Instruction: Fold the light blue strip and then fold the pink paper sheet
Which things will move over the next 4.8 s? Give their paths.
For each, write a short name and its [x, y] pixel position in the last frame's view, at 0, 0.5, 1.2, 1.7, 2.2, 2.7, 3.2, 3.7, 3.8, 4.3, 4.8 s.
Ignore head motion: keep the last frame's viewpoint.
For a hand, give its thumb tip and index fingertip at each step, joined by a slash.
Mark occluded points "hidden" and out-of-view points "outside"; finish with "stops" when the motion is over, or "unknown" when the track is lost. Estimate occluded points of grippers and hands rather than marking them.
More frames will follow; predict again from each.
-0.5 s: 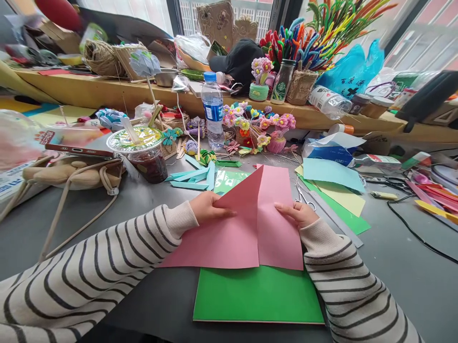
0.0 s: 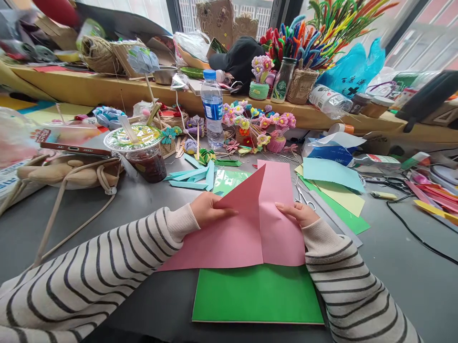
left hand: [238, 214]/[236, 220] [236, 218]/[225, 222] [240, 216]/[236, 219] [241, 214]/[241, 216] [232, 222]/[223, 224] [232, 219]/[231, 221] [225, 230]/[220, 231] [225, 221]/[216, 227] [225, 220]/[217, 226] [225, 217]/[226, 217] [225, 216]/[226, 216]

